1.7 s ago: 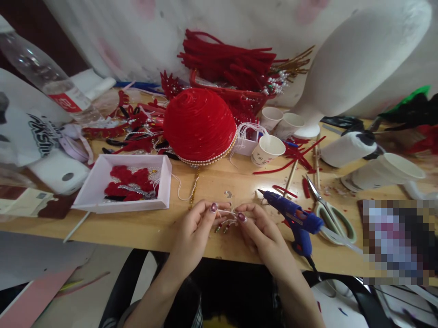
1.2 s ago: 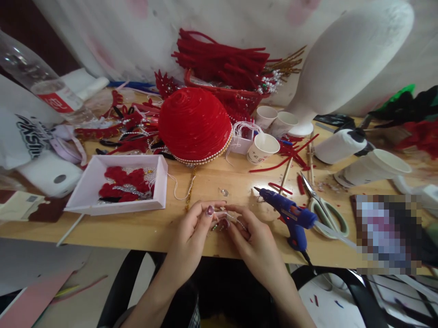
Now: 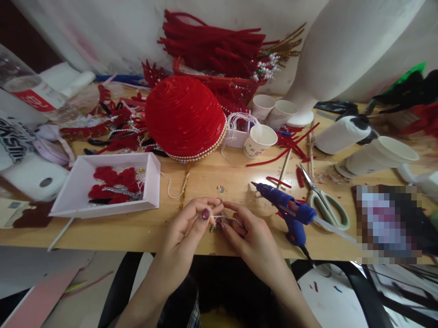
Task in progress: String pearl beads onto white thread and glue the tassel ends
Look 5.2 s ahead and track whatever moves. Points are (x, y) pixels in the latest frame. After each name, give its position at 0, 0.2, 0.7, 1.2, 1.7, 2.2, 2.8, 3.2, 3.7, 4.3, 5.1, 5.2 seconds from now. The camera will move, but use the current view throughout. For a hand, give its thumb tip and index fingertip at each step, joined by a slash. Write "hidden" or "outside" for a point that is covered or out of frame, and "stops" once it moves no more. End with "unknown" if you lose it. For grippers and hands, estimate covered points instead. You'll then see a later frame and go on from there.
white thread tassel with pearl beads: (217, 220) (216, 221) (216, 219) (217, 217) (220, 210) (222, 234) (226, 242) (223, 241) (226, 234) (227, 240) (229, 241) (231, 242)
left hand: (207, 209)/(216, 221) (203, 208)/(212, 220) (201, 208)/(207, 222) (198, 200)/(208, 214) (204, 198)/(199, 214) (217, 215)/(213, 232) (192, 246)/(204, 272) (184, 260)/(195, 293) (225, 247)/(223, 239) (208, 230)/(216, 233) (223, 231)/(226, 241) (224, 232)/(227, 243)
right hand: (222, 223)/(217, 206) (223, 224)/(218, 204) (223, 221)/(218, 215) (225, 228)/(218, 213) (230, 220)/(224, 224) (221, 238)/(219, 231) (237, 233)/(233, 246) (240, 245)/(228, 245) (243, 246)/(233, 242) (239, 241)/(228, 243) (240, 225)/(238, 235) (242, 226)/(239, 234)

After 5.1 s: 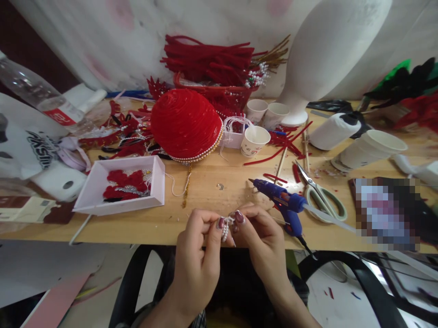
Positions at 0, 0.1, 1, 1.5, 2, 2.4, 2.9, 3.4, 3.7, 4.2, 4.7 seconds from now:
white thread tassel with pearl beads: (227, 227) (228, 228) (229, 239) (227, 225) (227, 226) (226, 228) (223, 217) (218, 222) (211, 220) (218, 253) hidden
left hand: (221, 218)/(223, 227) (222, 219)/(224, 228) (215, 214)/(213, 230) (216, 214)/(218, 220) (215, 214)/(218, 219) (211, 218)/(217, 220) (213, 199)/(213, 206) (200, 197)/(200, 203) (197, 190)/(197, 198) unknown
right hand: (236, 213)/(234, 221) (237, 213)/(235, 221) (237, 226)/(234, 240) (238, 217)/(232, 229) (237, 221)/(234, 228) (236, 222)/(232, 231) (231, 222)/(222, 219) (227, 239)/(223, 239) (253, 225)/(240, 206) unknown

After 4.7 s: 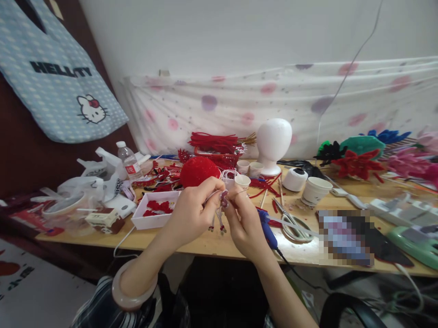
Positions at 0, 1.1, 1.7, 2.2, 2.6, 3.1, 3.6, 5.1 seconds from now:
left hand: (220, 193)/(223, 199) (218, 196)/(217, 203) (217, 208)/(222, 212) (216, 200)/(215, 205) (208, 204)/(208, 207) (205, 205)/(206, 203) (217, 218)/(225, 219) (217, 207)/(219, 214)
right hand: (225, 200)/(224, 210) (229, 210)/(226, 219) (231, 209)/(228, 219) (228, 207)/(226, 217) (216, 209)/(215, 217) (214, 207)/(217, 219) (224, 207)/(231, 222) (218, 218)/(221, 229)

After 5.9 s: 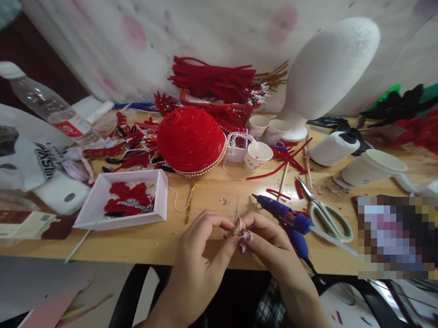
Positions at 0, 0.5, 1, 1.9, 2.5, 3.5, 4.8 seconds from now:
white thread tassel with pearl beads: (237, 231) (233, 235) (232, 238) (234, 235) (235, 241) (242, 248) (241, 232)
left hand: (233, 233)/(235, 232) (225, 235)/(225, 240) (221, 235)/(229, 247) (220, 235)/(236, 238) (224, 245)/(242, 245) (230, 251)/(239, 258) (229, 235)/(240, 231)
right hand: (241, 233)/(238, 238) (236, 236)/(234, 245) (236, 241)/(235, 250) (241, 241)/(236, 241) (242, 245)/(236, 249) (247, 251)/(242, 255) (243, 230)/(233, 232)

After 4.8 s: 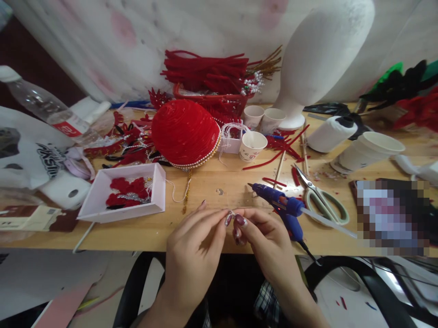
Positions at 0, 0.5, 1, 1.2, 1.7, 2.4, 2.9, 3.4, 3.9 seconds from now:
white thread tassel with pearl beads: (233, 216) (232, 214) (231, 214) (230, 218) (222, 224) (227, 217) (223, 215) (228, 216) (222, 217)
left hand: (222, 219)/(232, 215) (222, 215)/(231, 212) (224, 215)/(231, 213) (219, 218)/(227, 219) (216, 222)/(216, 231) (197, 209)/(199, 210) (195, 200)/(201, 211) (220, 216)/(224, 220) (212, 212)/(214, 217)
right hand: (235, 214)/(226, 216) (235, 213)/(229, 215) (233, 214)/(228, 219) (232, 215)/(229, 223) (225, 223)/(227, 233) (232, 213)/(231, 224) (233, 215)/(232, 223) (233, 214)/(229, 221) (229, 214)/(226, 218)

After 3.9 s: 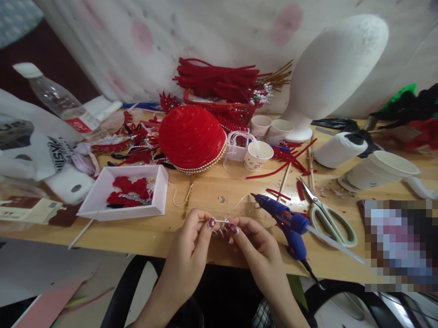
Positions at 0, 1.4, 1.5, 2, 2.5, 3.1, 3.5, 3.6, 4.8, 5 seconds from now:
white thread tassel with pearl beads: (222, 227) (220, 231) (220, 230) (217, 232) (219, 232) (224, 243) (219, 233) (219, 229) (221, 240) (229, 238)
left hand: (212, 220)/(214, 225) (212, 206)/(202, 218) (214, 205)/(202, 216) (223, 209)/(214, 223) (214, 213)/(214, 225) (221, 213)/(218, 227) (208, 209)/(208, 222) (206, 211)/(208, 224) (205, 215)/(208, 228) (221, 245)/(229, 254)
right hand: (230, 225)/(226, 228) (227, 230)/(229, 248) (229, 228)/(230, 247) (223, 234)/(221, 217) (221, 244)/(225, 242) (230, 264)/(224, 243) (225, 238)/(229, 239) (226, 235)/(230, 235) (225, 239)/(228, 238) (230, 230)/(229, 228)

